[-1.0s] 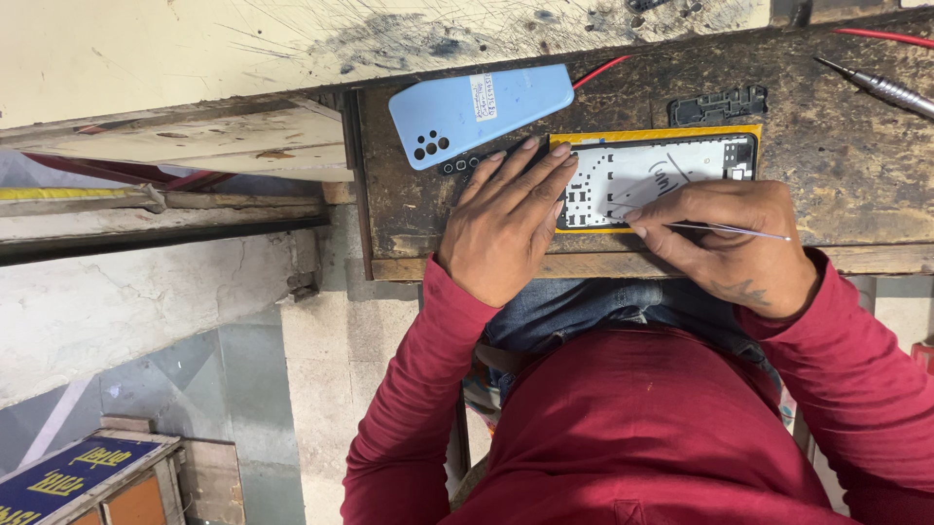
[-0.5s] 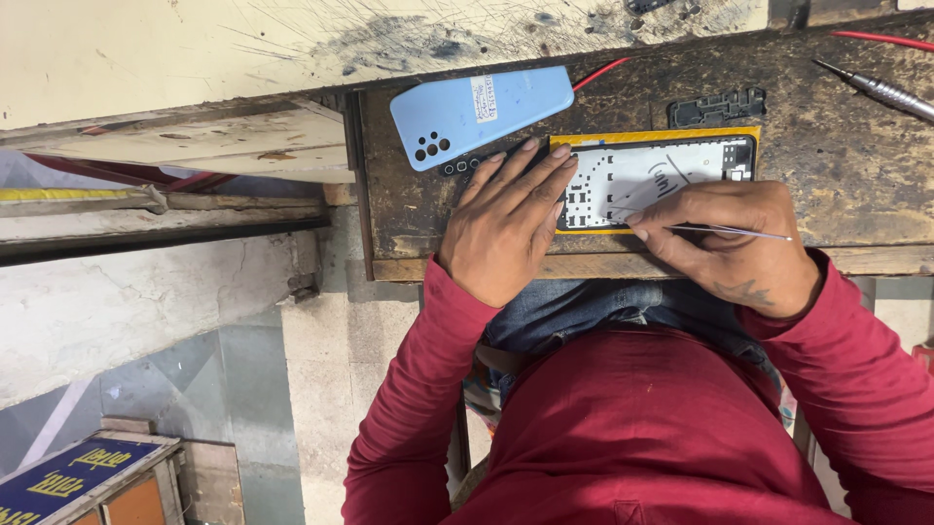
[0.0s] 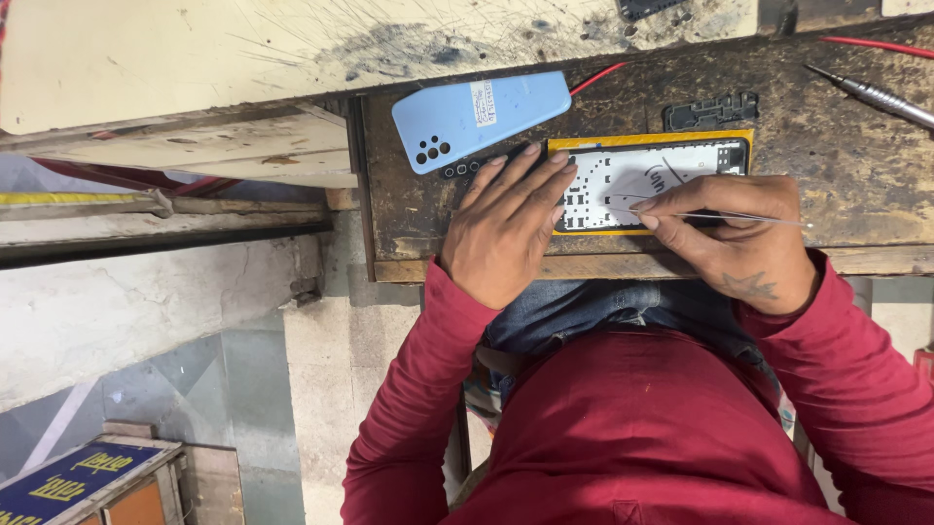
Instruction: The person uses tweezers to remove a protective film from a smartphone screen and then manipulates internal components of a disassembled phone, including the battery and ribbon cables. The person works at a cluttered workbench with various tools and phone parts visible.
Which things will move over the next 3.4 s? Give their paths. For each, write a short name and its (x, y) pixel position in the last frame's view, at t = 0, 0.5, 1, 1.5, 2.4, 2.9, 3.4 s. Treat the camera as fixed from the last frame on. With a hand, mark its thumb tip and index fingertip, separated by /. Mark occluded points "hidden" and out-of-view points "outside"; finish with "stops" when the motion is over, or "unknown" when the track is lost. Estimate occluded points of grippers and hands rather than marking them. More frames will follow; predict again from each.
metal tweezers: (711, 216) (750, 216) (748, 213) (784, 209) (792, 186) (864, 137) (837, 165)
left hand: (553, 212)/(566, 168) (607, 226)/(606, 218) (599, 213)/(587, 207) (529, 202)/(522, 172) (623, 182)/(610, 181) (521, 190)/(533, 176) (542, 233)/(523, 233)
right hand: (649, 216)/(653, 209) (677, 209)/(686, 204) (689, 207)/(692, 199) (709, 186)/(715, 187) (723, 163)/(727, 159) (815, 109)/(846, 76) (858, 183)/(911, 134)

